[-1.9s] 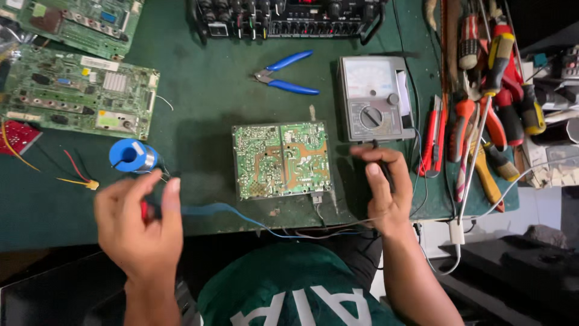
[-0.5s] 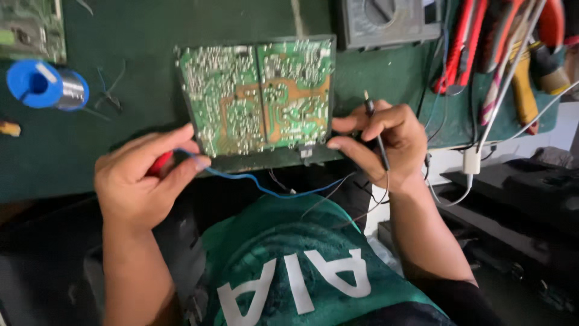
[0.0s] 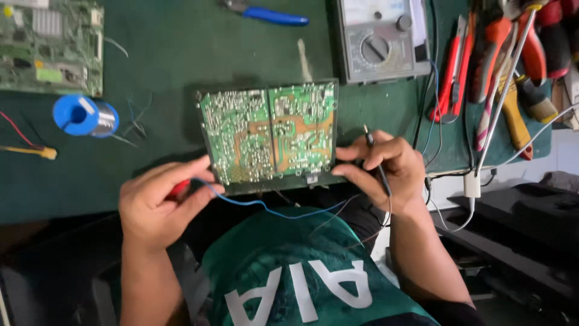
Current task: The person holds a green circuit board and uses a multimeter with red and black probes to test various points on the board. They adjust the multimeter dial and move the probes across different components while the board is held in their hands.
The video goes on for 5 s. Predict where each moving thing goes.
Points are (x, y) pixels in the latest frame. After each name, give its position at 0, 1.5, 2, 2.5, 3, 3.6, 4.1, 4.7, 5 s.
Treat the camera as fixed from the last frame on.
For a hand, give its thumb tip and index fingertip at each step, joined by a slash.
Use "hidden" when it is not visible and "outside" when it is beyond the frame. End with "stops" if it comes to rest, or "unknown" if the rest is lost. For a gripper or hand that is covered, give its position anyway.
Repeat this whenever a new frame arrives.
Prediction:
black multimeter probe: (378, 165) (387, 135) (370, 139) (366, 135) (367, 135) (369, 135) (365, 136) (363, 141) (379, 141)
red test clip with blue wire: (180, 189) (185, 174) (187, 175) stops
left hand: (214, 183)/(206, 158) (231, 176)/(211, 148) (233, 176)/(208, 138) (233, 172)/(214, 140) stops
right hand: (338, 174)/(370, 166) (380, 138)/(363, 129) (348, 133)/(349, 130) (345, 129)/(343, 129) (344, 129)/(343, 130) (345, 130)/(343, 131) (345, 129)/(343, 130) (338, 138)/(337, 139) (360, 136)/(361, 139)

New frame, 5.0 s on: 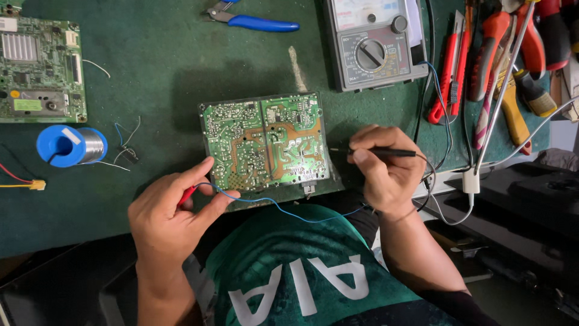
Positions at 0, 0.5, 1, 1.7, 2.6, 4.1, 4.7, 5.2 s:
green circuit board with copper traces: (265, 143) (264, 143) (265, 143) (265, 142) (264, 144) (263, 142) (245, 75) (225, 66)
black multimeter probe: (378, 152) (378, 157) (383, 155) (379, 144) (375, 141) (361, 156) (448, 114) (471, 34)
red test clip with blue wire: (186, 195) (186, 195) (186, 195) (185, 195) (185, 197) (186, 196) (115, 183) (80, 191)
left hand: (233, 188)/(208, 163) (233, 190)/(209, 171) (232, 191)/(209, 174) (233, 192)/(209, 178) (234, 192)/(209, 180) (234, 192)/(208, 182) (204, 168)/(152, 157) (194, 175)/(94, 144)
right hand: (359, 148)/(359, 150) (357, 155)/(359, 155) (363, 151)/(364, 150) (369, 142)/(366, 133) (365, 133)/(351, 125) (344, 151)/(340, 151) (419, 97)/(405, 91) (413, 42)/(410, 18)

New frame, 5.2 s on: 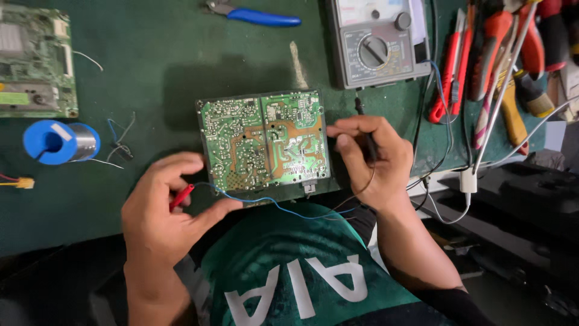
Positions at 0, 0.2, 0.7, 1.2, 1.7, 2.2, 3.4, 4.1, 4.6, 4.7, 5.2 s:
green circuit board with copper traces: (264, 141) (268, 155) (269, 147) (251, 87) (248, 85) (250, 85) (250, 86) (251, 90) (250, 93) stops
black multimeter probe: (366, 131) (355, 150) (372, 157) (352, 98) (347, 84) (352, 82) (347, 88) (343, 96) (347, 100) stops
red test clip with blue wire: (181, 197) (197, 200) (187, 184) (181, 129) (186, 124) (186, 128) (184, 131) (184, 139) (181, 146) stops
left hand: (237, 198)/(196, 173) (241, 202)/(210, 162) (229, 192)/(196, 139) (214, 133)/(181, 81) (218, 132)/(175, 79) (219, 133)/(177, 77) (220, 134)/(182, 77) (222, 140)/(180, 83) (223, 146)/(178, 90) (222, 147)/(177, 92) (221, 150)/(175, 94)
right hand: (344, 134)/(341, 126) (328, 157)/(331, 146) (333, 176)/(352, 155) (316, 111)/(329, 93) (311, 107)/(328, 87) (314, 107)/(333, 80) (311, 103)/(325, 80) (318, 109)/(322, 77) (321, 108)/(324, 81) stops

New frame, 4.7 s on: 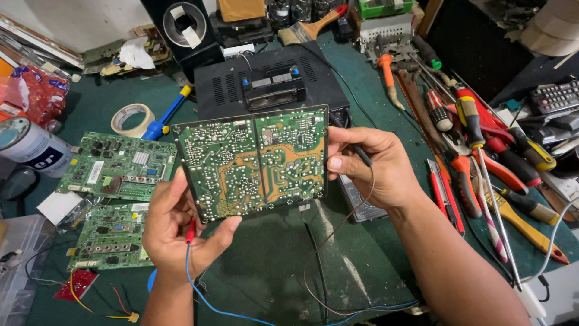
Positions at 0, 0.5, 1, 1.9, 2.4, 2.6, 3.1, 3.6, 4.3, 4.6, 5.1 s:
green circuit board with copper traces: (254, 163) (253, 165) (254, 166) (255, 164) (256, 162) (256, 163) (256, 163) (257, 164) (260, 163) (275, 175) (295, 190)
left hand: (234, 222)/(181, 176) (234, 225)/(179, 179) (234, 226)/(179, 179) (231, 221)/(184, 172) (231, 219)/(185, 170) (231, 219)/(186, 169) (233, 219)/(186, 168) (234, 222)/(187, 170) (231, 219)/(190, 166) (236, 217)/(221, 165) (255, 227)/(275, 206)
right hand: (333, 165)/(331, 135) (335, 167)/(333, 137) (336, 168)/(335, 139) (330, 164)/(327, 139) (330, 163)/(327, 139) (331, 163)/(328, 139) (330, 165)/(327, 141) (330, 164)/(327, 140) (329, 169)/(328, 138) (333, 176)/(320, 125) (311, 168)/(332, 151)

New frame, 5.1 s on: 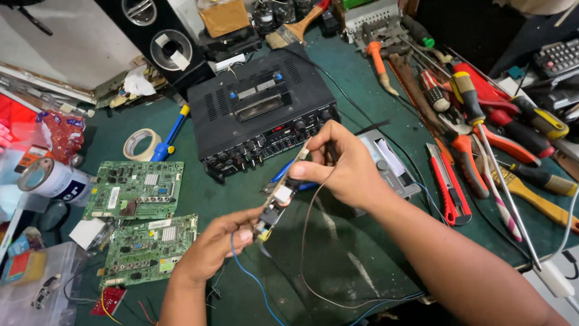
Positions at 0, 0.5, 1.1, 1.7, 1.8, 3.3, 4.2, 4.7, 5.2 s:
green circuit board with copper traces: (283, 193) (279, 196) (278, 194) (246, 165) (243, 165) (237, 171) stops
red test clip with blue wire: hidden hidden hidden (200, 228) (197, 231) (188, 240) stops
left hand: (250, 233)/(271, 210) (244, 233)/(256, 238) (248, 228)/(251, 242) (230, 212)/(192, 173) (228, 213)/(187, 175) (228, 220)/(173, 185) stops
right hand: (293, 170)/(313, 151) (289, 169)/(315, 156) (291, 164)/(313, 154) (304, 159)/(296, 130) (304, 159)/(295, 131) (307, 164)/(304, 147) stops

